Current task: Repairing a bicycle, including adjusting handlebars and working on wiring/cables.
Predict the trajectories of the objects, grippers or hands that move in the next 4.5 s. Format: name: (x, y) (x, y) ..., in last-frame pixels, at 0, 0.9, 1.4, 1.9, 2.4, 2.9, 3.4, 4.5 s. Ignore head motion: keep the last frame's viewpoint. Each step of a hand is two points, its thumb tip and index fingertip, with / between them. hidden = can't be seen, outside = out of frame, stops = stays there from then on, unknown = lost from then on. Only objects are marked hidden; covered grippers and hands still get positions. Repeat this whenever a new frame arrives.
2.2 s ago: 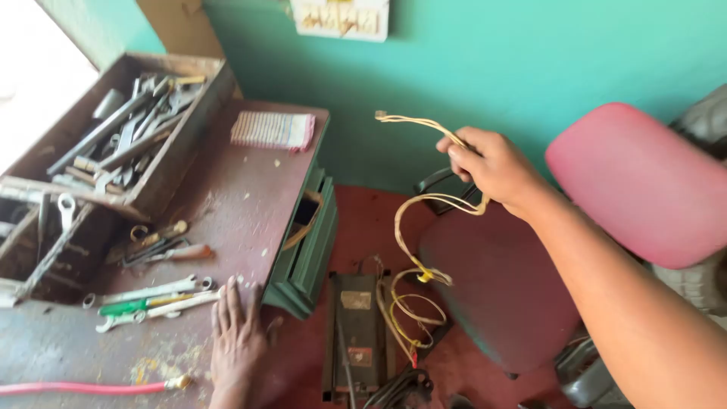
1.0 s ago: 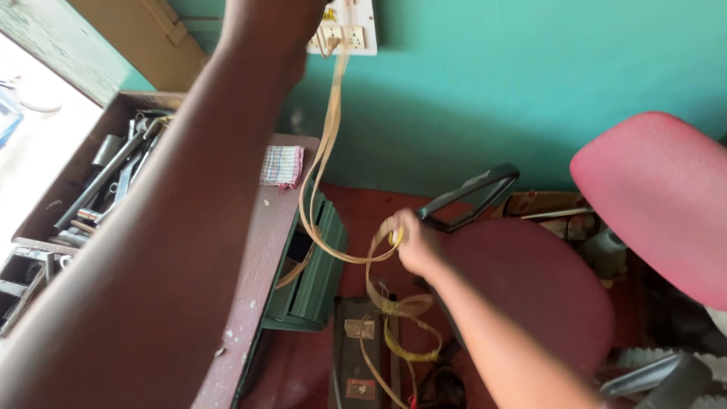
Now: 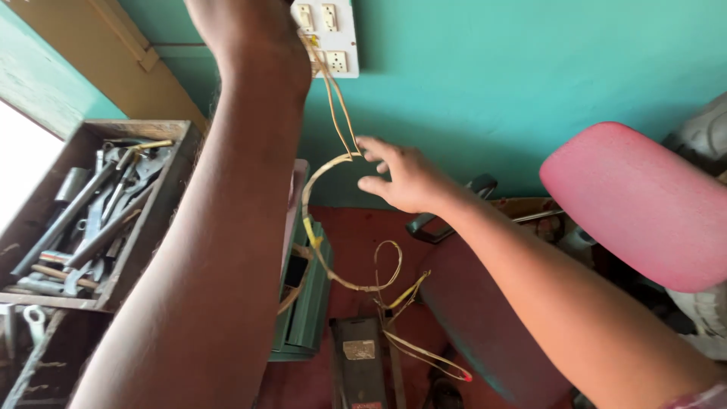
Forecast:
yellowish twin-wire power cord: (364, 230) (380, 205) (347, 202) (361, 210) (352, 198) (352, 197) (341, 196) (339, 194)
right hand: (359, 179)/(357, 135) (340, 131)/(337, 135) (332, 112)/(334, 113) (340, 111)/(343, 113) (329, 108)/(332, 110) (328, 110)/(330, 115) (323, 106)/(326, 111) (321, 96)/(323, 109)

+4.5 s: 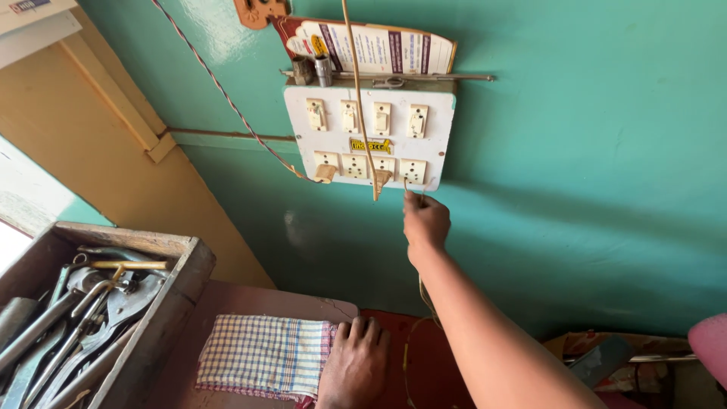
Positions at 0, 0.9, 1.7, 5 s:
yellowish twin-wire power cord: (420, 322) (430, 320) (432, 318) (460, 290)
left hand: (379, 353)/(377, 340) (382, 350)/(378, 340) (382, 344)/(377, 335) outside/(305, 389)
right hand: (408, 195)/(408, 209) (427, 207)/(427, 207) (426, 188)/(431, 192) (579, 337)/(577, 340)

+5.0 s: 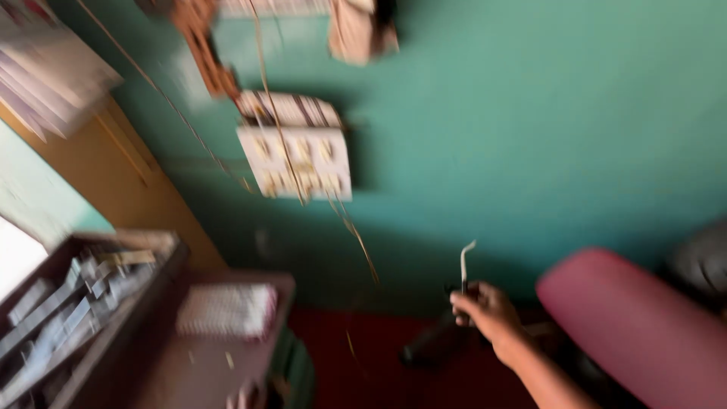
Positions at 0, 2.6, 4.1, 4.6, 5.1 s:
yellowish twin-wire power cord: (370, 267) (366, 336) (360, 330) (334, 312) (355, 298)
dark glasses with white arms: (466, 295) hidden hidden hidden outside
right hand: (457, 294)/(459, 298) outside outside (376, 371)/(365, 354) outside

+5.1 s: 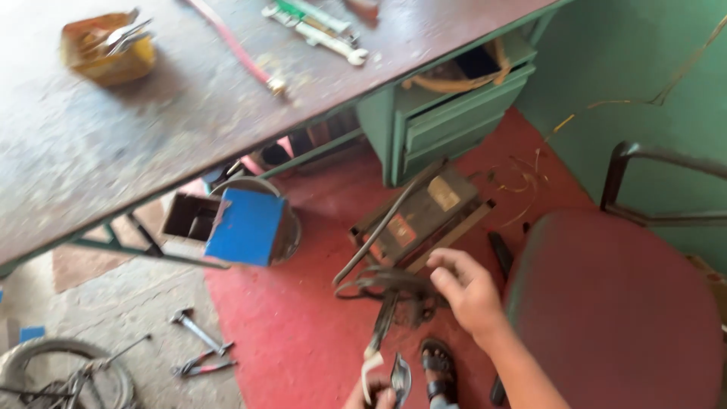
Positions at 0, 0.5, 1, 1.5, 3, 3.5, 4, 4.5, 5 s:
dark glasses with white arms: (392, 378) (308, 404) (316, 330) (309, 338) (300, 346) (307, 347) (283, 392) outside (238, 400)
welding electrode holder with black cable: (384, 318) (384, 318) (384, 318) (384, 318) (408, 317) (414, 327) (351, 372) (351, 365) (337, 365)
left hand: (389, 392)/(389, 387) (279, 384)/(299, 378) (308, 334)/(318, 333) (303, 344)/(305, 336) (281, 340)/(297, 339) (291, 340)/(307, 335) (272, 385)/(284, 375) (270, 405)/(257, 403) (253, 399)/(241, 397)
right hand: (439, 272)/(435, 257) (333, 393)/(331, 388) (316, 328)/(319, 330) (316, 326)/(316, 318) (408, 291)/(425, 280) (404, 286)/(412, 283) (336, 377)/(323, 373) (392, 284)/(393, 270) (426, 271)/(442, 267)

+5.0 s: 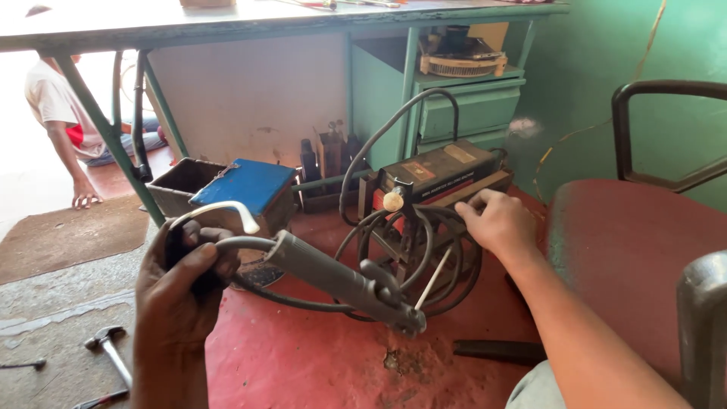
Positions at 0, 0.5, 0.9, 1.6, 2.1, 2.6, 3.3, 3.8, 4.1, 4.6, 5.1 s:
dark glasses with white arms: (184, 239) (224, 249) (221, 251) (235, 255) (236, 258) (241, 247) (237, 244) (227, 261) (201, 292) (61, 293) (70, 347)
welding electrode holder with black cable: (338, 281) (360, 340) (343, 344) (346, 319) (330, 347) (330, 323) (324, 331) (302, 339) (266, 340) (172, 309) (109, 356)
left hand: (207, 250)/(190, 239) (251, 268)/(239, 248) (253, 266)/(253, 224) (261, 273)/(261, 242) (265, 270)/(263, 247) (265, 251)/(262, 237) (260, 247)/(260, 237) (248, 267)/(245, 222) (227, 303)/(216, 280) (67, 297)/(67, 282) (62, 332)/(52, 319)
right hand: (457, 210)/(475, 213) (427, 176)/(429, 183) (330, 239)/(327, 226) (457, 222)/(464, 212) (421, 186)/(416, 176) (440, 234)/(434, 248) (430, 116)/(430, 123) (320, 228)/(313, 220) (269, 282)/(246, 272) (303, 308)/(290, 288) (142, 376)/(137, 345)

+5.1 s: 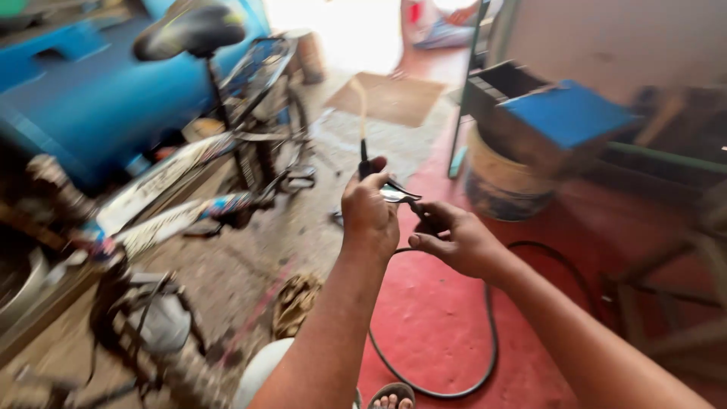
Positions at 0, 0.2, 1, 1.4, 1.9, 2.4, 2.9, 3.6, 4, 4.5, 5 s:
dark glasses with white arms: (381, 185) (340, 204) (296, 242) (257, 272) outside outside outside outside outside outside outside
welding electrode holder with black cable: (392, 207) (361, 247) (309, 305) (280, 343) (266, 334) (292, 330) (311, 336) (285, 396) outside outside outside
small white and black bicycle: (199, 199) (199, 199) (199, 199) (199, 199) (104, 349) (137, 306) (143, 288) (117, 298) (101, 303) (81, 311) (53, 294)
left hand: (383, 172)/(380, 159) (342, 197)/(347, 192) (308, 249)/(302, 241) (269, 276)/(272, 265) outside outside outside outside outside outside outside
right hand: (412, 238)/(415, 213) (407, 221)/(405, 208) (354, 184)/(349, 171) (278, 300)/(261, 238) (250, 253)/(241, 226) (271, 238)/(262, 218) (276, 258)/(267, 245) (260, 370)/(256, 349) (209, 359)/(200, 334) (200, 371)/(188, 344) (107, 337)/(100, 286)

